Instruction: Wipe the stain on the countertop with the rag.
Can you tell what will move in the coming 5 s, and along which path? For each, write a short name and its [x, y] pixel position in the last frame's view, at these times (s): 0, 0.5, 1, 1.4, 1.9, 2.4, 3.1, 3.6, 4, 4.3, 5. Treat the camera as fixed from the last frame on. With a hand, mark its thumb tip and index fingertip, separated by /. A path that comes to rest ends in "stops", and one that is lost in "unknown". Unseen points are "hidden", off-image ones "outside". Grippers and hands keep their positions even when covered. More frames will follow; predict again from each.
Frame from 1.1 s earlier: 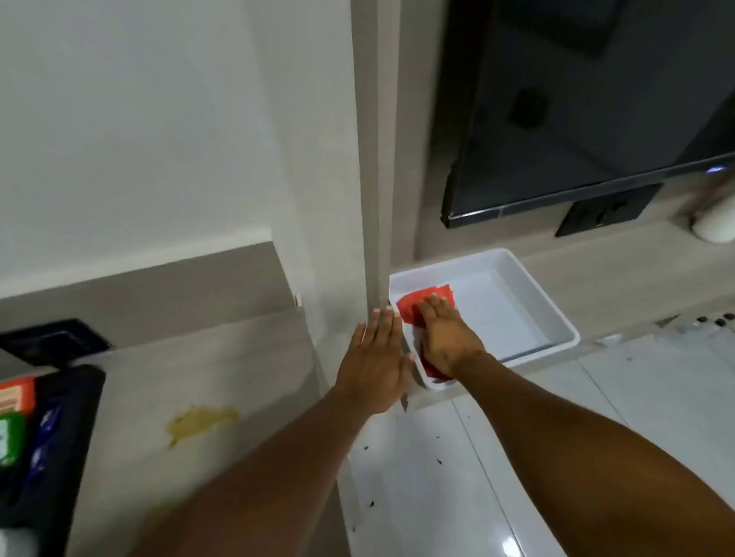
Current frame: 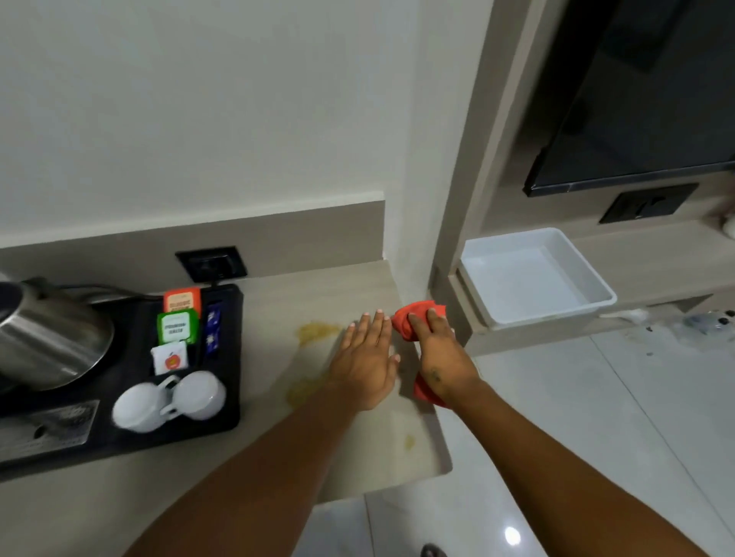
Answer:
red rag: [423, 342] [400, 428] [379, 360] [371, 322] [339, 298] [322, 292] [292, 336] [282, 342] [368, 363] [308, 345] [314, 393]
left hand: [394, 353]/[386, 314] [302, 466]/[280, 421] [303, 467]/[271, 417] [305, 464]/[270, 416] [303, 463]/[270, 416] [304, 463]/[264, 416] [303, 463]/[263, 416] [304, 465]/[261, 419] [291, 477]/[256, 422] [286, 480]/[256, 420] [272, 467]/[257, 421]
right hand: [416, 343]/[414, 310] [381, 428]/[395, 399] [361, 359]/[372, 334] [352, 323]/[359, 302] [324, 302]/[325, 283] [314, 293]/[305, 281] [288, 346]/[275, 338] [277, 353]/[263, 342] [361, 369]/[351, 350] [298, 352]/[293, 334] [298, 396]/[305, 370]

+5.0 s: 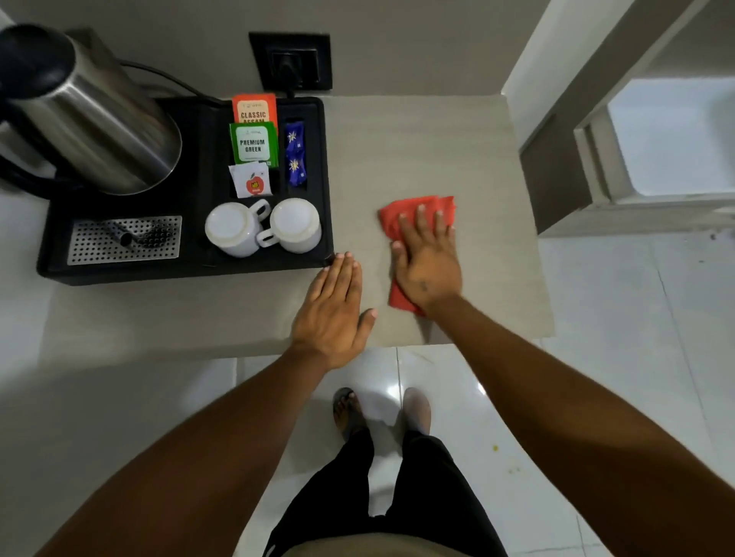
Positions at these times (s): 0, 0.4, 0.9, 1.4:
red rag: [417, 242] [506, 259] [513, 279] [442, 199]
left hand: [372, 308]/[353, 263] [374, 307]/[353, 263] [373, 309]/[352, 268] [386, 301]/[359, 261]
right hand: [400, 244]/[407, 216] [493, 251]/[497, 228] [502, 271]/[503, 247] [439, 208]/[424, 185]

